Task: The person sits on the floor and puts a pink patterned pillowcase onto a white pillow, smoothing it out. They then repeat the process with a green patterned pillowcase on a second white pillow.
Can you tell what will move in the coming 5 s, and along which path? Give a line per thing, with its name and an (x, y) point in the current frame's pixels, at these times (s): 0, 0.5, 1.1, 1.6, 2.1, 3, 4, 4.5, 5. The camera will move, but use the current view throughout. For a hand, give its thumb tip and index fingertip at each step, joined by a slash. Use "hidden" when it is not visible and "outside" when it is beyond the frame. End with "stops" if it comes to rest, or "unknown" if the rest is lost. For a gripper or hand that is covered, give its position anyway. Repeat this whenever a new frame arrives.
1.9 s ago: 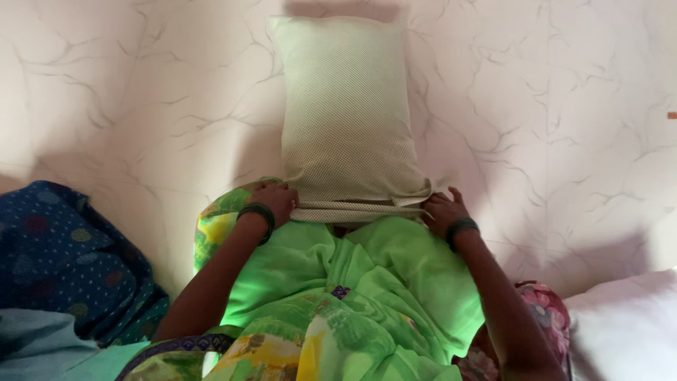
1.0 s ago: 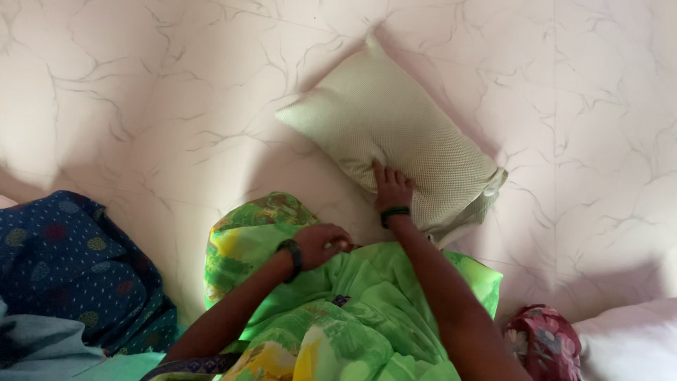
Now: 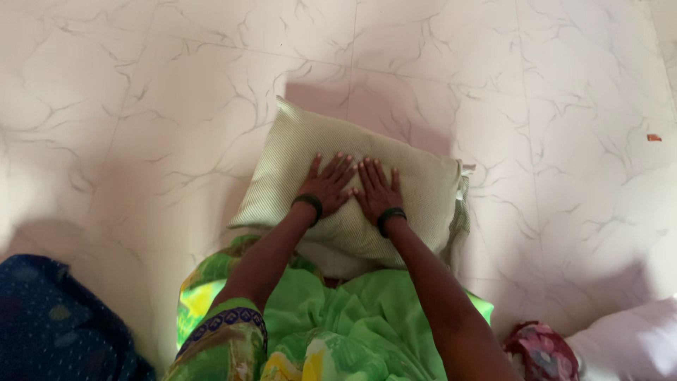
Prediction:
pillow in green patterned pillowcase: (357, 185) (358, 186) (356, 192) (357, 191) (361, 200) (358, 197) (358, 194) (361, 195) (357, 200)
left hand: (352, 192)/(354, 165) (351, 192)/(353, 167) (341, 166)/(340, 143) (344, 168)/(341, 146) (274, 182)/(266, 182) (240, 140)/(235, 125) (344, 189)/(343, 164) (339, 219)/(332, 187) (342, 216)/(338, 188)
right hand: (355, 189)/(362, 163) (353, 189)/(358, 165) (375, 167)/(388, 146) (372, 170)/(383, 151) (430, 204)/(454, 206) (487, 201)/(503, 193) (361, 189)/(374, 168) (307, 198)/(316, 170) (404, 176)/(428, 162)

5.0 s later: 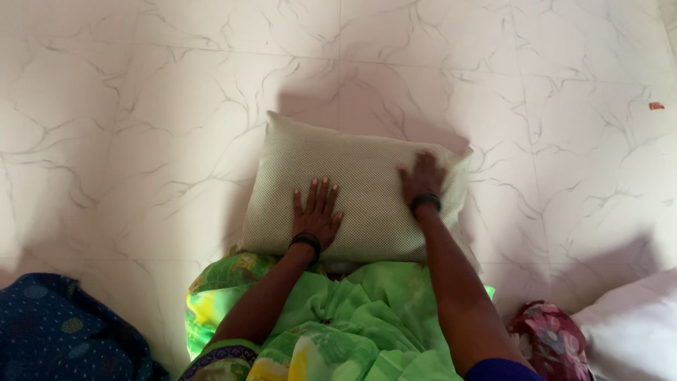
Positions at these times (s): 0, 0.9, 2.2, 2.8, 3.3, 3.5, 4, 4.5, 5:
pillow in green patterned pillowcase: (354, 196) (338, 192) (335, 189) (337, 192) (335, 189) (335, 189) (339, 192) (338, 193) (371, 176)
left hand: (340, 213)/(334, 186) (290, 177)/(266, 160) (253, 179)/(235, 174) (335, 200)/(332, 174) (336, 199)/(333, 174) (337, 199)/(333, 175) (336, 207)/(333, 182) (335, 232)/(331, 214) (333, 252)/(328, 248)
right hand: (400, 168)/(422, 152) (414, 184)/(437, 180) (398, 173)/(419, 160) (354, 200)/(368, 175) (352, 199)/(364, 174) (352, 200)/(365, 174) (348, 218)/(365, 188) (351, 244)/(352, 213) (392, 158)/(396, 131)

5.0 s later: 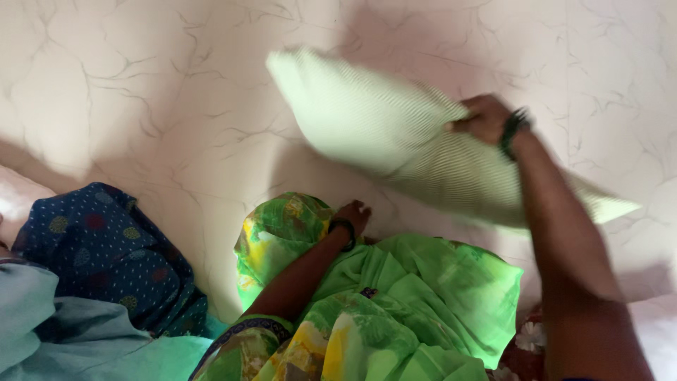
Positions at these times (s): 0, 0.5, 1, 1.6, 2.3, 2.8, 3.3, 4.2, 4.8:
pillow in green patterned pillowcase: (423, 143) (401, 152) (402, 153) (396, 166) (392, 167) (397, 166) (391, 162) (389, 165) (416, 149)
left hand: (370, 213)/(363, 212) (365, 206)/(360, 209) (337, 167)/(330, 148) (368, 172)/(365, 146) (370, 173)/(365, 148) (400, 180)/(405, 156) (392, 176)/(393, 153) (349, 153)/(316, 133) (312, 146)/(312, 140)
right hand: (448, 126)/(454, 105) (379, 187)/(391, 160) (399, 194)/(398, 170) (386, 209)/(390, 193) (446, 172)/(470, 162) (405, 181)/(421, 158) (394, 175)/(407, 154) (456, 176)/(481, 181) (492, 195)/(493, 185)

